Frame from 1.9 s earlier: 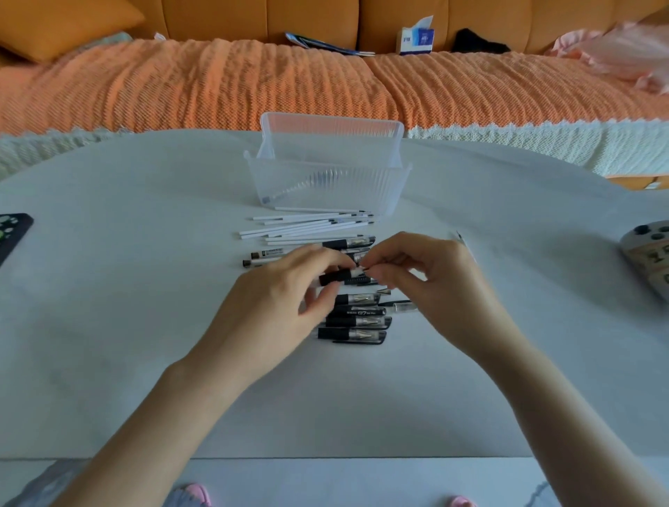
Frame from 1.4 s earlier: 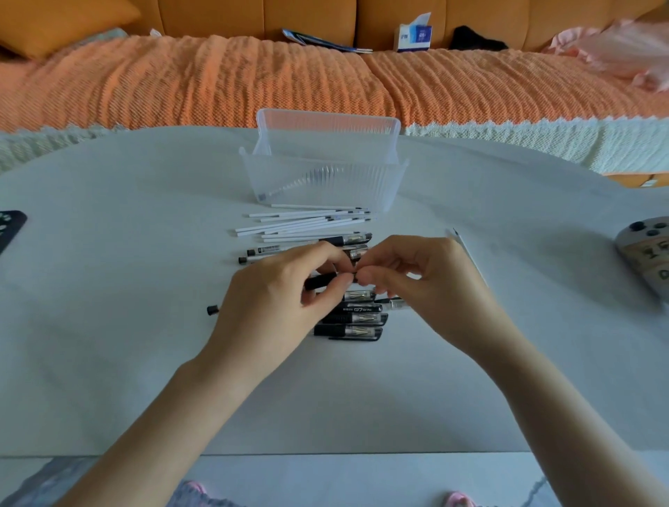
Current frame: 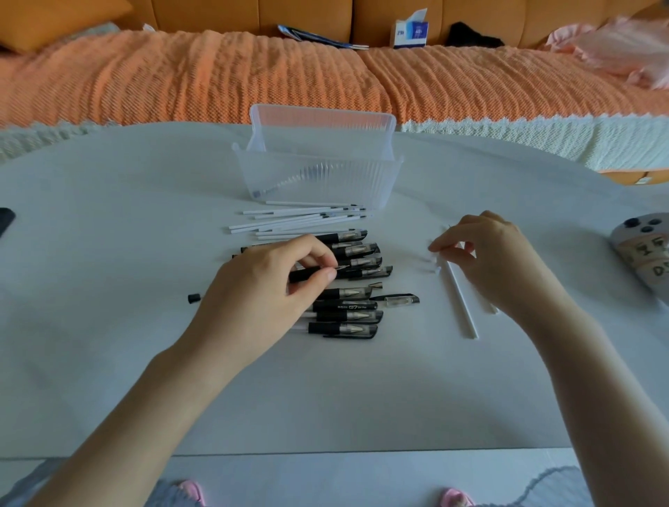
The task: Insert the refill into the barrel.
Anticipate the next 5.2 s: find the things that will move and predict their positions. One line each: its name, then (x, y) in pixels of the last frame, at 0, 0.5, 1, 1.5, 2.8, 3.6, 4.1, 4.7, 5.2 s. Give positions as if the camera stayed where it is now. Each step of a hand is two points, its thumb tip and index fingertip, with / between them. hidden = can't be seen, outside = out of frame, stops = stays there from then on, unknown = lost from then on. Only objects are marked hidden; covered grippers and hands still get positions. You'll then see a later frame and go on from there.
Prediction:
clear gel pen with black grip: (270, 282) (270, 282) (272, 282) (275, 281) (289, 286) (292, 283) (290, 281) (303, 277) (290, 270)
silver cone pen tip: (376, 286) (374, 284) (382, 259) (369, 264) (351, 278) (356, 276) (352, 275) (364, 263) (353, 266)
left hand: (336, 269)/(333, 267) (336, 272)/(334, 268) (340, 272)/(337, 269) (338, 274)/(339, 266) (350, 287)/(344, 274) (349, 290)/(342, 273) (348, 285)/(340, 270) (347, 283)/(343, 263) (341, 271)/(330, 260)
right hand: (445, 247)/(428, 248) (370, 282)/(362, 274) (383, 255)/(371, 248) (372, 266)/(372, 260) (345, 274)/(347, 279) (355, 245)/(358, 281) (346, 268)/(349, 268) (360, 246)/(365, 272) (393, 302)/(392, 296)

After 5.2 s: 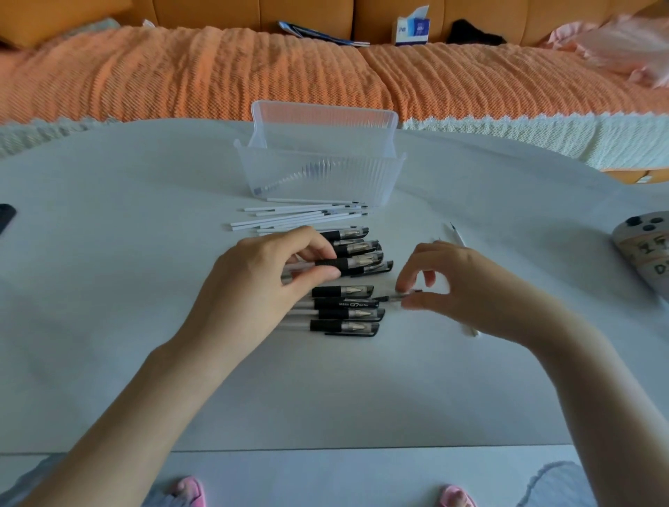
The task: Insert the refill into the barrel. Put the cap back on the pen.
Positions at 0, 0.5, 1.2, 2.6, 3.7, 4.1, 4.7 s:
clear gel pen with black grip: (293, 267) (298, 271) (300, 243) hidden hidden hidden hidden
clear gel pen with black grip: (305, 292) (305, 292) (305, 292) (311, 248) (281, 270) (295, 278) (302, 273)
clear pen cap with black clip: (399, 297) (392, 263) (358, 234) hidden hidden hidden hidden
clear pen cap with black clip: (355, 292) (355, 292) (355, 292) (369, 249) (363, 289) stops
silver cone pen tip: (356, 262) (363, 265) (355, 234) hidden hidden hidden hidden
silver cone pen tip: hidden hidden hidden hidden (344, 259) (356, 274) (363, 269)
left hand: (344, 268)/(332, 257) (348, 271)/(343, 259) (325, 245)/(325, 237) (372, 253)/(376, 238) (338, 275)/(320, 256) (351, 285)/(343, 271) (354, 281)/(341, 260)
right hand: (395, 300)/(394, 293) (387, 270)/(382, 263) (372, 271)/(372, 255) (380, 252)/(381, 251) (366, 285)/(372, 287) (355, 273)/(353, 271) (360, 272)/(360, 264)

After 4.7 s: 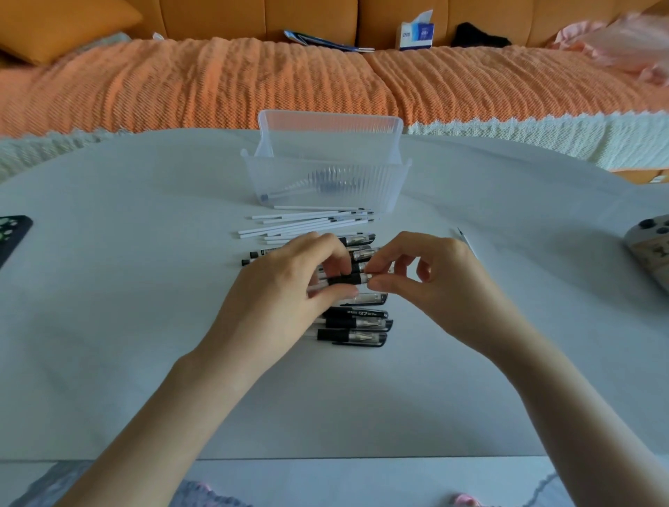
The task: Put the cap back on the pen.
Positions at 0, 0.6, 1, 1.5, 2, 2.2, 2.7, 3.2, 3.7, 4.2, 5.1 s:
clear gel pen with black grip: (308, 282) (312, 282) (314, 281) (306, 277) (300, 275) (302, 277) (314, 279) (313, 288) (310, 288) (304, 285) (282, 273)
silver cone pen tip: (369, 277) (374, 272) (377, 271) (386, 260) (389, 302) (388, 302) (394, 301) stops
white pen refill: hidden hidden hidden hidden hidden hidden (374, 255) (446, 226) (489, 292) hidden hidden
white pen refill: hidden hidden hidden hidden hidden hidden hidden hidden (321, 225) (321, 225) (320, 211)
left hand: (361, 289)/(348, 268) (364, 292)/(350, 268) (356, 272)/(351, 280) (349, 264)/(344, 273) (343, 266)/(335, 266) (348, 272)/(341, 269) (362, 269)/(351, 266) (363, 280)/(355, 277) (357, 281)/(351, 276) (354, 274)/(345, 274) (333, 266)/(326, 263)
right hand: (366, 280)/(366, 271) (371, 276)/(371, 267) (375, 276)/(374, 268) (384, 265)/(385, 258) (381, 306)/(388, 302) (378, 308)/(386, 301) (378, 262)/(374, 262) (481, 197)/(477, 199) (472, 235)/(467, 241) (379, 221)/(372, 221) (374, 217)/(372, 213)

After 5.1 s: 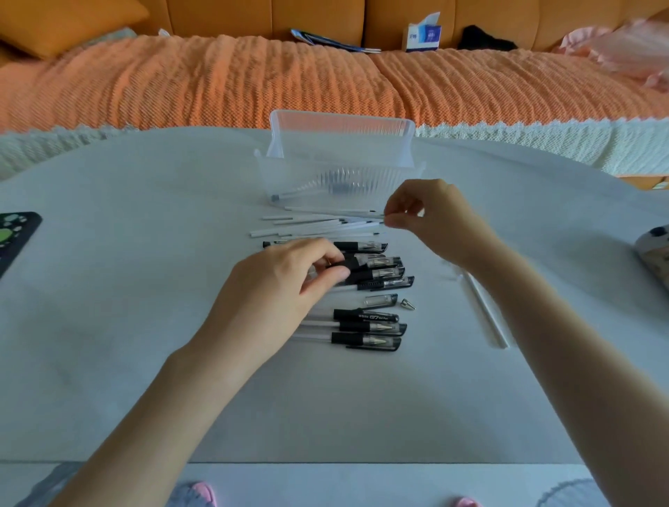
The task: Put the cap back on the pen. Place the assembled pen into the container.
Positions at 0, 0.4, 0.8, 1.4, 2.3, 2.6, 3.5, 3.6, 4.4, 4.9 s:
clear gel pen with black grip: (298, 276) (283, 257) (286, 258) (286, 260) (312, 287) (307, 293) (286, 286) (282, 282) (294, 289) (301, 289)
silver cone pen tip: (407, 305) (407, 305) (407, 305) (407, 305) (407, 305) (407, 305) (407, 305) (407, 305) (407, 305) (406, 282)
white pen refill: (337, 213) (390, 228) (394, 234) (393, 237) (381, 266) hidden hidden hidden hidden hidden
left hand: (349, 269)/(341, 266) (314, 240)/(318, 243) (315, 239)/(319, 242) (316, 242)/(318, 245) (362, 279)/(375, 258) (379, 286)/(376, 272) (360, 268)/(351, 273) (353, 267)/(345, 270) (368, 282)/(359, 280) (357, 286)/(361, 274)
right hand: (386, 220)/(385, 216) (437, 245)/(435, 243) (439, 249)/(437, 247) (440, 251)/(438, 248) (399, 270)/(385, 250) (385, 278)/(382, 260) (414, 266)/(413, 267) (436, 263)/(436, 261) (420, 291)/(420, 281) (407, 282)/(410, 283)

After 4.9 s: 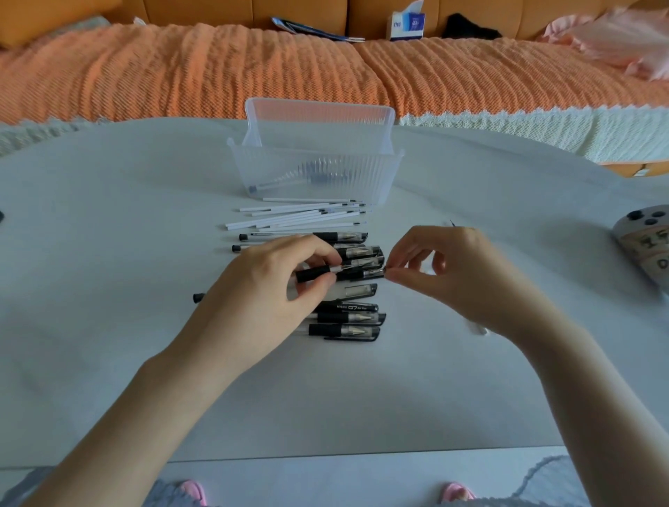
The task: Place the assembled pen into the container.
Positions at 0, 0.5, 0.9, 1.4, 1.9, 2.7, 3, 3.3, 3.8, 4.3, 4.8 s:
clear gel pen with black grip: (275, 280) (282, 281) (285, 282) (286, 280) (286, 278) (285, 278) (287, 279) (286, 276) (281, 263) (280, 262) (290, 268)
clear pen cap with black clip: (359, 291) (359, 291) (359, 291) (359, 291) (359, 291) (359, 291) (359, 291) (359, 291) (365, 288) (383, 259) (374, 262)
silver cone pen tip: (385, 271) (364, 270) (356, 276) (357, 273) (354, 270) (352, 270) (353, 271) (351, 268) (351, 252) (351, 254) (358, 263)
left hand: (333, 276)/(338, 264) (343, 282)/(342, 266) (348, 289)/(342, 268) (349, 287)/(339, 268) (346, 285)/(339, 266) (346, 283)/(339, 264) (348, 283)/(340, 264) (346, 281)/(339, 264) (322, 268)/(320, 254) (324, 266)/(321, 250) (332, 270)/(329, 254)
right hand: (386, 271)/(389, 272) (365, 273)/(366, 265) (351, 259)/(352, 279) (355, 249)/(351, 265) (347, 272)/(350, 267) (343, 271)/(348, 267) (345, 256)/(347, 269) (347, 264)/(350, 276) (359, 290)/(356, 283) (381, 264)/(383, 253) (374, 267)/(375, 258)

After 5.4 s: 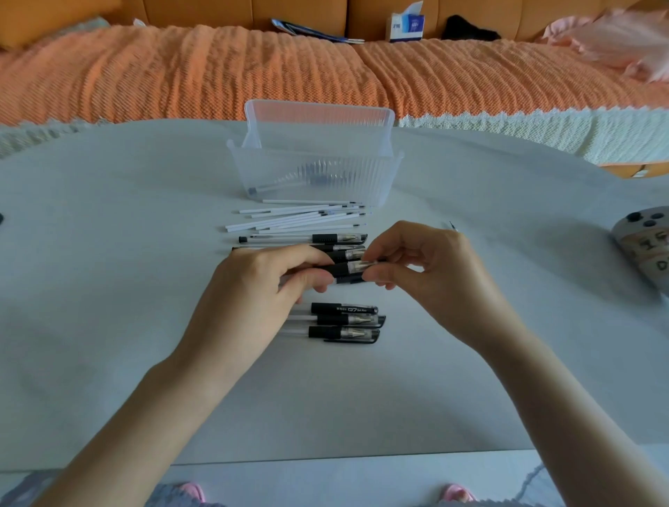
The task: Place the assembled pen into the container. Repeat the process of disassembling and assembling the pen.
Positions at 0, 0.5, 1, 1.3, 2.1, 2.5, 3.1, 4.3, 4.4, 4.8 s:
clear gel pen with black grip: (306, 272) (291, 245) (302, 134) (301, 164) (309, 190) stops
clear gel pen with black grip: (306, 308) (306, 308) (306, 308) (303, 301) (300, 279) (280, 286) (276, 278) (297, 277) stops
clear pen cap with black clip: (366, 268) (350, 237) (356, 131) hidden hidden hidden hidden hidden hidden hidden
pen cap with lettered black clip: (358, 309) (358, 309) (358, 309) (357, 302) (361, 270) (360, 274) (354, 298) stops
silver cone pen tip: (360, 268) (348, 237) (353, 132) hidden hidden hidden hidden hidden hidden hidden
left hand: (326, 276)/(330, 278) (322, 246)/(317, 235) (318, 136)/(328, 126) (316, 140)/(318, 143) (359, 278)/(360, 274) (358, 279)/(349, 256) (331, 283)/(322, 268) (346, 281)/(333, 267) (348, 275)/(340, 268) (347, 266)/(333, 276)
right hand: (365, 274)/(367, 265) (358, 295)/(364, 285) (352, 307)/(356, 307) (349, 300)/(355, 302) (363, 266)/(363, 274) (357, 286)/(358, 275) (351, 288)/(360, 289) (353, 277)/(355, 265) (356, 276)/(358, 264) (358, 272)/(361, 261)

